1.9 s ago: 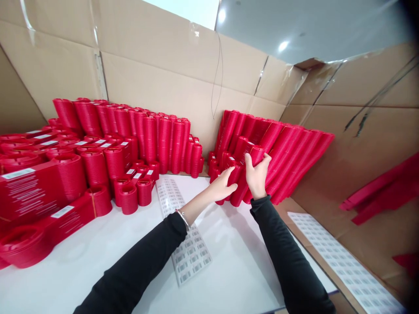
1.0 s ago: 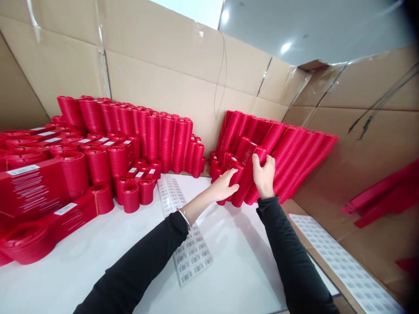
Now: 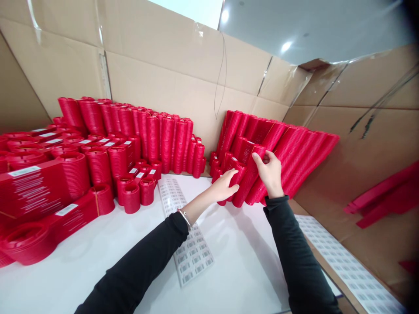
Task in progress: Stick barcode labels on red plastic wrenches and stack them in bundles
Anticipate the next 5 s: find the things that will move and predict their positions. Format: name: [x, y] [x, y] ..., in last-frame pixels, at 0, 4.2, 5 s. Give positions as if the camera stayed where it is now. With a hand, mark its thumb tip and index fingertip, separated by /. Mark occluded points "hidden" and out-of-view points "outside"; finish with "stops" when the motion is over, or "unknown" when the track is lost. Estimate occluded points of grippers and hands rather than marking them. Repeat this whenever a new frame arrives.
small bundle of red wrenches: hidden [172, 200] [196, 227]
left hand: [239, 186]/[240, 170] [162, 191]/[172, 186] [189, 226]/[185, 226]
right hand: [254, 153]/[258, 152] [182, 210]/[180, 200] [206, 230]/[206, 224]

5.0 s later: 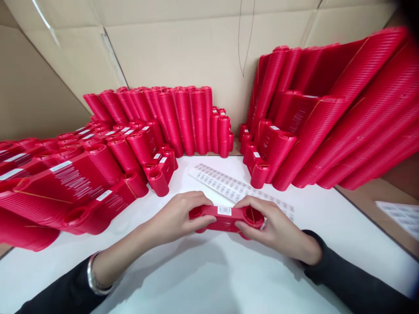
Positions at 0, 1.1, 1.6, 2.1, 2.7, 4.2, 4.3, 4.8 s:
small bundle of red wrenches: [225, 218] [223, 225] [218, 224] [218, 217] [217, 219] [217, 227] stops
red wrench with barcode label: hidden hidden hidden hidden hidden [218, 212] [221, 219] [225, 296]
left hand: [216, 217]/[212, 216] [223, 232]/[211, 229] [204, 225]/[208, 210] [204, 213]/[203, 210] [203, 226]/[201, 186] [196, 219]/[195, 191] [197, 226]/[195, 197] [199, 222]/[203, 204]
right hand: [238, 223]/[237, 216] [235, 235]/[230, 218] [249, 228]/[243, 223] [266, 196]/[263, 206] [247, 208]/[240, 195] [243, 243]/[237, 215] [237, 236]/[228, 211] outside/[235, 300]

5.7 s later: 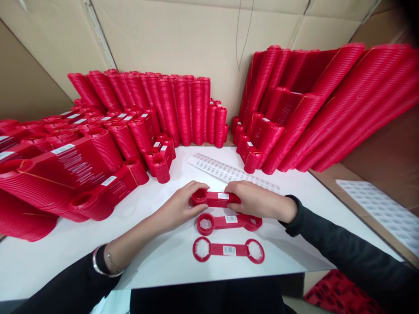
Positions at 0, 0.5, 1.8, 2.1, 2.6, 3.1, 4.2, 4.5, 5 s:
small bundle of red wrenches: [220, 199] [221, 192] [231, 179] [239, 173] [245, 171] [249, 164] [247, 173] [248, 174] [242, 183]
red wrench with barcode label: hidden hidden [225, 197] [217, 191] [217, 171] [260, 172] [242, 224] [229, 250] [225, 241]
left hand: [206, 204]/[210, 191] [207, 208]/[206, 173] [210, 199]/[210, 182] [207, 190]/[202, 176] [223, 175]/[227, 159] [276, 180]/[285, 167] [220, 253]/[217, 226] [207, 275]/[208, 274] [205, 254]/[210, 246]
right hand: [230, 203]/[231, 203] [234, 199]/[234, 199] [240, 195]/[239, 194] [244, 189]/[241, 188] [243, 182]/[242, 183] [249, 181]/[246, 180] [245, 186]/[243, 188] [247, 187]/[246, 187] [251, 201]/[248, 199]

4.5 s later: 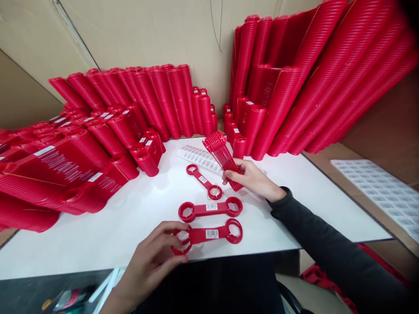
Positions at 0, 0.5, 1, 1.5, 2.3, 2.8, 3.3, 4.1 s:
small bundle of red wrenches: [224, 160] [216, 170] [204, 202] [208, 203] [205, 205] stops
left hand: [182, 255]/[182, 254] [183, 237]/[188, 230] [186, 216]/[188, 191] [196, 204]/[198, 203] [196, 207]/[200, 207] [190, 207]/[194, 201] [190, 205]/[192, 201] [192, 216]/[194, 201]
right hand: [224, 174]/[224, 174] [225, 187]/[224, 185] [220, 209]/[218, 206] [220, 209]/[216, 202] [211, 209]/[213, 206] [220, 205]/[219, 206] [216, 207]/[218, 206] [216, 208]/[216, 206]

